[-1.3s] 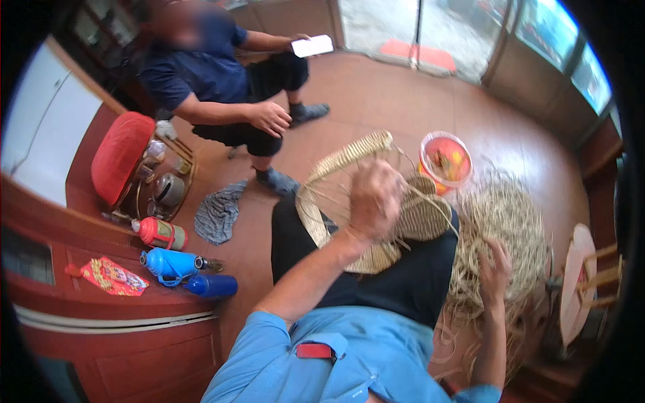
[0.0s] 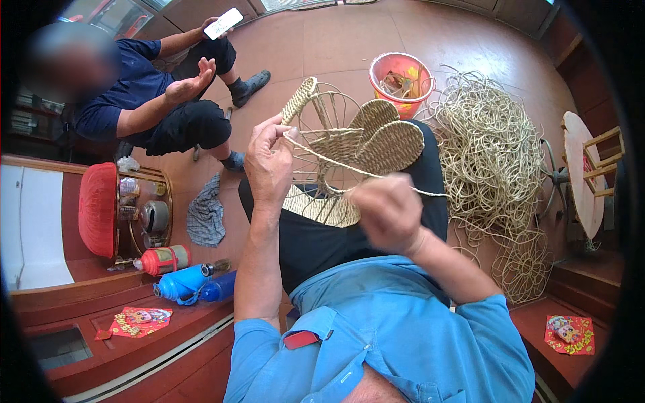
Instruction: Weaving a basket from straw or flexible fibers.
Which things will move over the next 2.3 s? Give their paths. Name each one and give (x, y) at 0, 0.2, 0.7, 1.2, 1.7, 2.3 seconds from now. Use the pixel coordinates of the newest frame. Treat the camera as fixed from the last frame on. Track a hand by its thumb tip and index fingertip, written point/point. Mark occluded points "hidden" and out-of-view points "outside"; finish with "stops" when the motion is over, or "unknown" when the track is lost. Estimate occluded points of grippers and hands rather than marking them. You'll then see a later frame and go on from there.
partly woven straw basket on wire frame: (343, 156) (342, 156) (336, 154) (337, 151) (326, 150) (329, 151)
long straw weaving cord: (353, 169) (352, 160) (359, 135) (365, 94) (386, 119) (334, 119)
left hand: (294, 131)/(291, 131) (294, 127)/(291, 127) (307, 100)/(300, 98) (338, 99)/(333, 78) (351, 121)/(336, 74) (281, 133)/(279, 114)
right hand: (363, 196)/(352, 188) (351, 194)/(341, 168) (357, 153)/(352, 120) (347, 149)/(349, 121) (359, 148)/(353, 124) (335, 154)/(321, 129)

